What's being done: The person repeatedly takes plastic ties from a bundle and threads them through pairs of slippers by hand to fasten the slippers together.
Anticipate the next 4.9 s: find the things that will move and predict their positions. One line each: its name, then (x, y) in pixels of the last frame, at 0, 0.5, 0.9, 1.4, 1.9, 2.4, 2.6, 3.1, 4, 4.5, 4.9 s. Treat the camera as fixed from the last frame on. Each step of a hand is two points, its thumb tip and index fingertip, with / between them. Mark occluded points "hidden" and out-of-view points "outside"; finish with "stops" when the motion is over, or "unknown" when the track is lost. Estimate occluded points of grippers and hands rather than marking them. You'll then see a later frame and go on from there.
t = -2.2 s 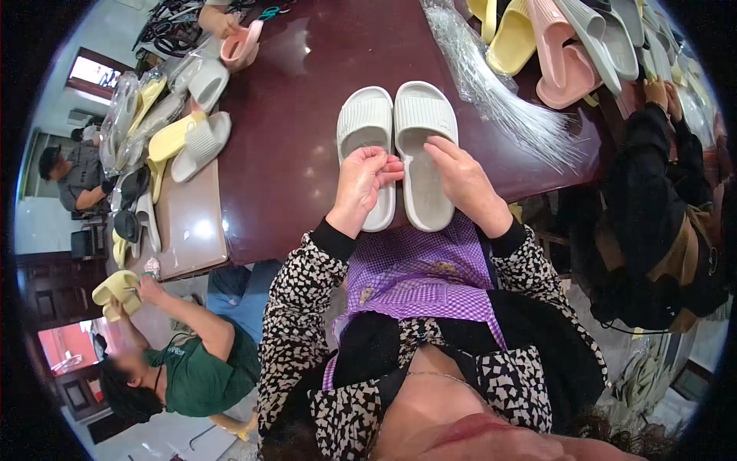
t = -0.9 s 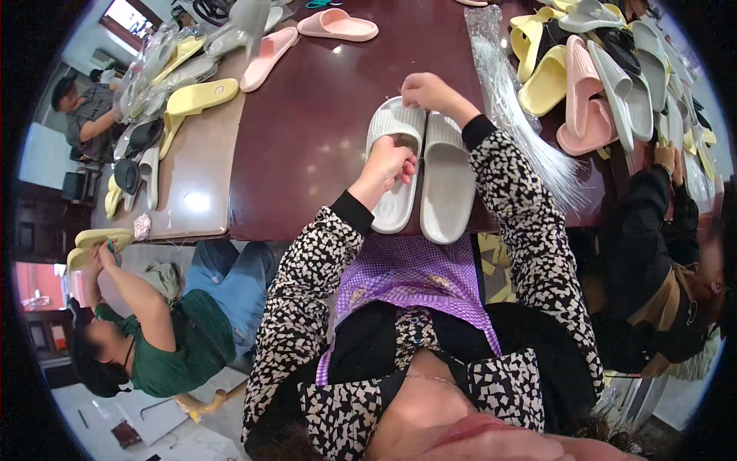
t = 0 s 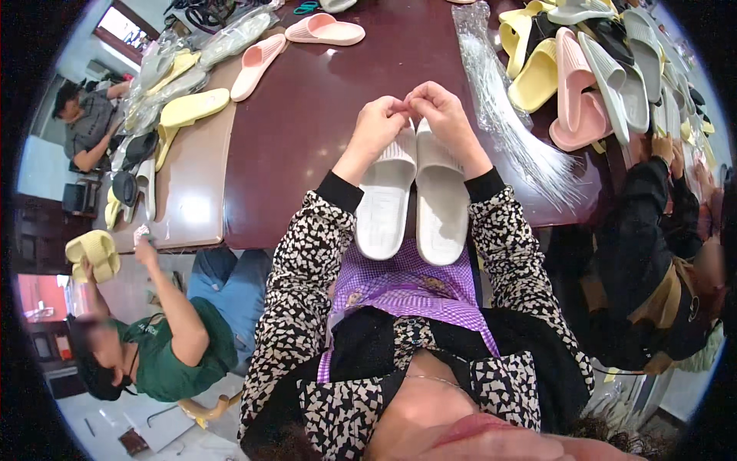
light grey slipper: (386, 194) (386, 194) (383, 192) (383, 193) (383, 193) (382, 194) (381, 194) (382, 189) (377, 180) (616, 86) hidden
light grey slipper: (441, 196) (438, 197) (437, 196) (435, 196) (435, 197) (434, 196) (434, 196) (434, 191) (439, 168) (640, 86) hidden
left hand: (405, 109)/(408, 106) (396, 104)/(400, 103) (388, 101)/(396, 103) (386, 100)/(394, 102) unknown
right hand: (412, 102)/(409, 102) (415, 102)/(411, 98) (411, 98)/(408, 94) (408, 101)/(406, 98) (407, 102)/(405, 99) (406, 100)/(404, 95) (407, 102)/(404, 89) (404, 100)/(401, 88) (404, 175)/(424, 178) (630, 42)/(627, 35) (548, 123)/(548, 117)

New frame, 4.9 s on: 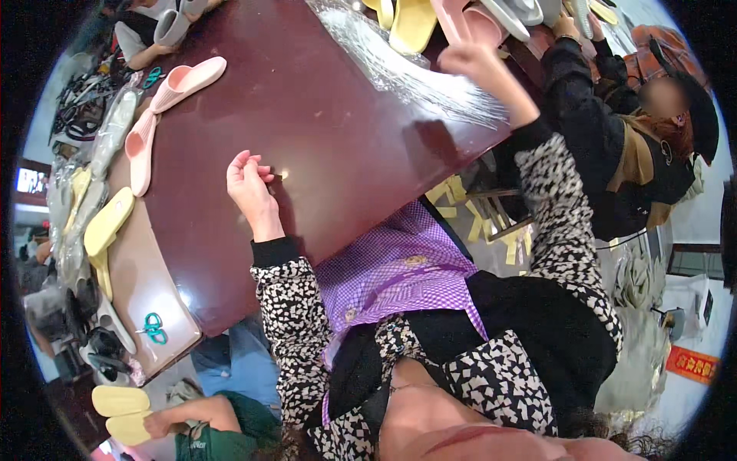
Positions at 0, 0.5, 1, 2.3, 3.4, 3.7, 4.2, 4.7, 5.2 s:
yellow slipper: hidden hidden hidden hidden (167, 265) (167, 265) (195, 207) (276, 188) (280, 194)
yellow slipper: hidden hidden hidden hidden (214, 251) (214, 251) (247, 199) (340, 184) (345, 189)
clear plastic tie: hidden hidden (436, 98) (378, 141) (333, 211) (351, 193) (410, 172) (390, 165) (392, 190)
left hand: (250, 157)/(247, 151) (252, 155)/(250, 149) (253, 160)/(250, 153) (364, 166)/(369, 162) (337, 250)/(338, 245) (279, 243)/(272, 233) (214, 203)/(206, 203) (308, 188)/(295, 181) (384, 246)/(386, 240)
right hand: (446, 63)/(443, 59) (429, 94)/(428, 82) (446, 103)/(442, 93) (400, 87)/(405, 80) (342, 231)/(336, 228) (356, 206)/(350, 210) (425, 165)/(415, 168) (395, 181)/(385, 186) (391, 183)/(383, 192)

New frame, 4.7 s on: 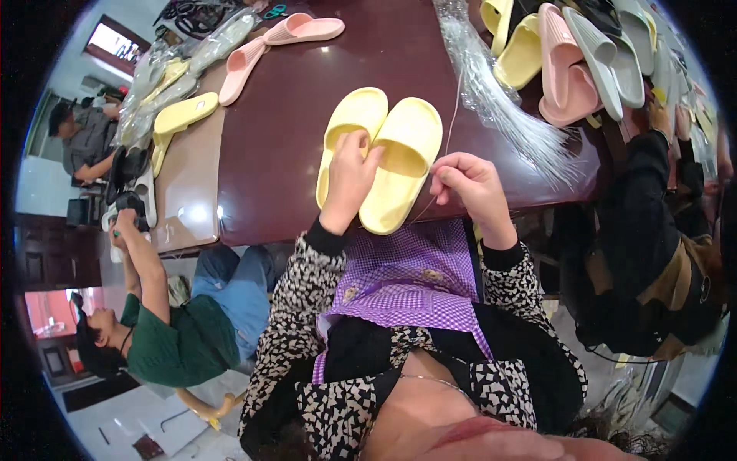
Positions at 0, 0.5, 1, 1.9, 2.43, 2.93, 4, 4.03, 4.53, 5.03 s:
yellow slipper: (349, 136) (350, 144) (350, 144) (350, 144) (350, 144) (340, 142) (326, 174) (324, 172) (336, 177) (371, 133)
yellow slipper: (402, 161) (404, 169) (404, 169) (404, 169) (404, 169) (404, 169) (404, 169) (404, 169) (392, 182) (403, 176)
clear plastic tie: (444, 156) (437, 174) (413, 228) (388, 194) (397, 162) (398, 99) (330, 115) (330, 111) (353, 97) (385, 73)
left hand: (374, 147)/(366, 138) (411, 216)/(415, 213) (369, 247)/(375, 237) (360, 184)/(358, 180) (364, 176)/(362, 174) (353, 158)/(352, 154) (341, 179)/(342, 177) (340, 181)/(341, 178) (347, 109)/(352, 94) (372, 76)/(374, 79)
right hand: (443, 169)/(433, 170) (439, 168)/(429, 172) (420, 211)/(417, 223) (412, 189)/(403, 198) (428, 103)/(439, 110) (406, 86)/(410, 89) (330, 111)/(335, 118) (331, 109)/(336, 116) (363, 92)/(360, 94) (396, 72)/(391, 71)

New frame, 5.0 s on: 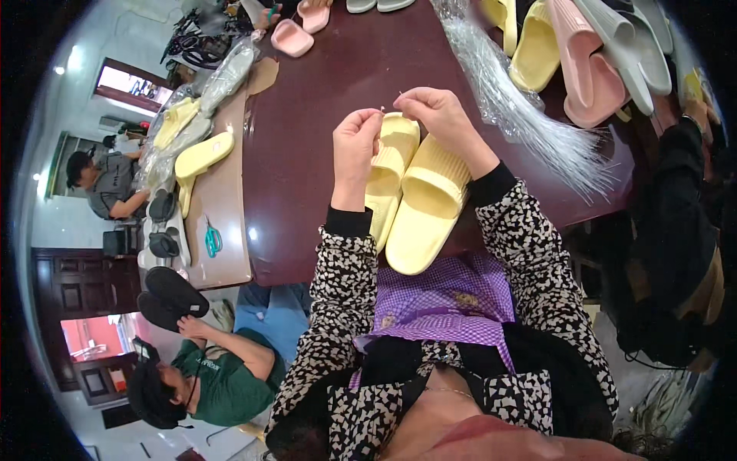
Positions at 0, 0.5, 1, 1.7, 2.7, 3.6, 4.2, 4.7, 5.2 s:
yellow slipper: (388, 173) (385, 174) (385, 175) (385, 177) (380, 186) (398, 165) (580, 20) (578, 47) hidden
yellow slipper: (428, 205) (427, 205) (427, 206) (427, 207) (428, 203) (440, 132) (617, 15) hidden hidden
clear plastic tie: (391, 109) (385, 111) (386, 112) (388, 117) (422, 134) hidden hidden hidden hidden
left hand: (379, 115)/(382, 116) (377, 115)/(381, 114) (378, 118)/(383, 119) (381, 120)/(386, 121) (338, 145)/(340, 137) (354, 151)/(361, 149) (342, 153)/(348, 158) (346, 149)/(351, 151) (347, 151)/(352, 152)
right hand: (403, 107)/(398, 106) (398, 111)/(396, 110) (399, 113)/(396, 112) (396, 117)/(393, 107) (446, 95)/(438, 95) (419, 142)/(430, 137) outside (499, 124)/(493, 152) (496, 145)/(493, 178)

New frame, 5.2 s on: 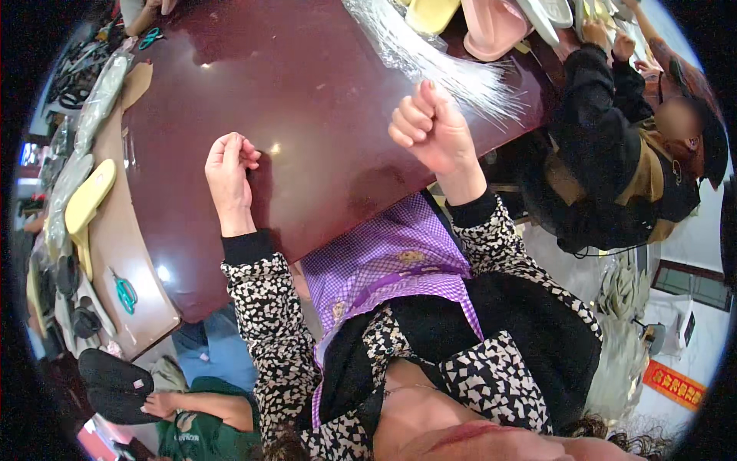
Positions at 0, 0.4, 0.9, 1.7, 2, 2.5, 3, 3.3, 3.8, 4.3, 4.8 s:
clear plastic tie: hidden hidden hidden (441, 121) (439, 125) (425, 104) (452, 124) (467, 116) (490, 122) (298, 134) (269, 198)
right hand: (437, 75)/(436, 116) (450, 113)/(449, 112) (448, 95)/(451, 91) (448, 115)/(450, 112) (442, 96)/(443, 92) (420, 72)/(426, 70) (471, 76)/(477, 77) (492, 101)/(497, 101) (510, 122)/(504, 122) (457, 97)/(463, 95) (478, 81)/(479, 77)

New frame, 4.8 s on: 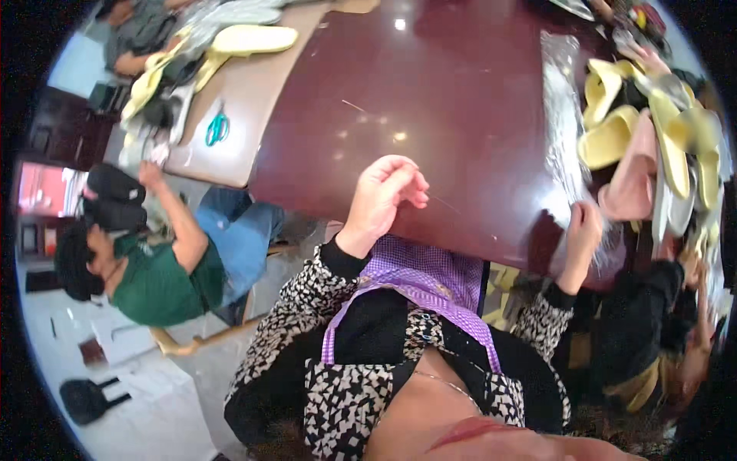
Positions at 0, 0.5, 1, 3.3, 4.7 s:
clear plastic tie: (405, 161) (435, 183) (458, 200) (465, 169) hidden
left hand: (407, 165)/(413, 166) (451, 233)/(455, 236) (396, 225)/(395, 221) (385, 192)/(386, 184) (345, 217)/(343, 210)
right hand: (577, 206)/(579, 204) (454, 202)/(451, 204) (499, 156)/(489, 164) (494, 131)/(488, 138) unknown

